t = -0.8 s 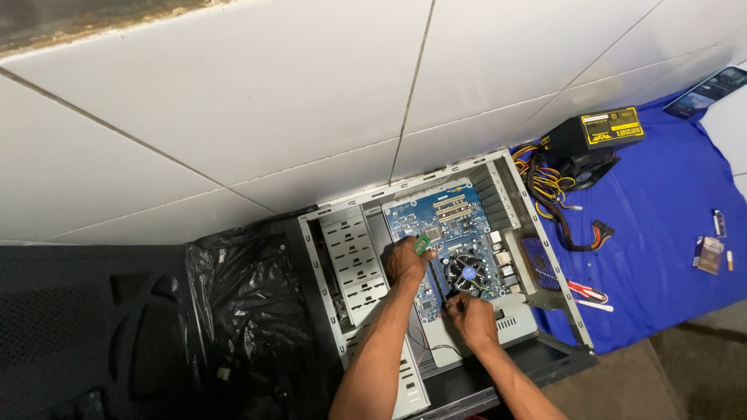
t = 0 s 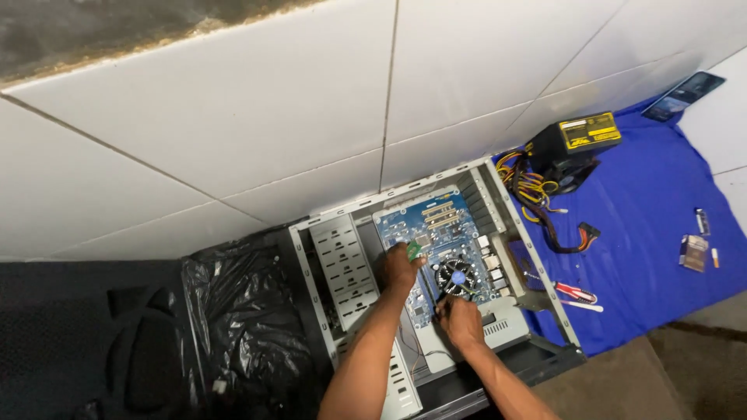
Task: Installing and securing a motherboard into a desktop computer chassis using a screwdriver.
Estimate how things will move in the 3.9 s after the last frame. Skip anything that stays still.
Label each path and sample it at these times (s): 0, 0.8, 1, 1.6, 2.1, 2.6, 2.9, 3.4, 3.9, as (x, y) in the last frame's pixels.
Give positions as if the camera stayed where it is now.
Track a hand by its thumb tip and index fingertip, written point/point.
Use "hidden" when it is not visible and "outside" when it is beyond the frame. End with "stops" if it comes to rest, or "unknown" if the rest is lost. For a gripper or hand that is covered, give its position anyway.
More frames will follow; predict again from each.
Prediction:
green RAM stick: (413, 251) (431, 304) (429, 303) (425, 287) stops
left hand: (424, 262)/(410, 256) (427, 283)/(435, 279) (422, 290)/(421, 286) (399, 272)/(416, 268) (388, 273)/(415, 262) (391, 272)/(416, 262) (413, 270)/(418, 265) (414, 270)/(417, 265) (415, 278)/(417, 276)
right hand: (449, 317)/(442, 314) (435, 329)/(436, 320) (437, 330)/(441, 314) (440, 307)/(436, 306) (443, 303)/(433, 305) (440, 302)/(432, 304) (428, 307)/(432, 302) (437, 319)/(437, 315) (450, 314)/(440, 293)

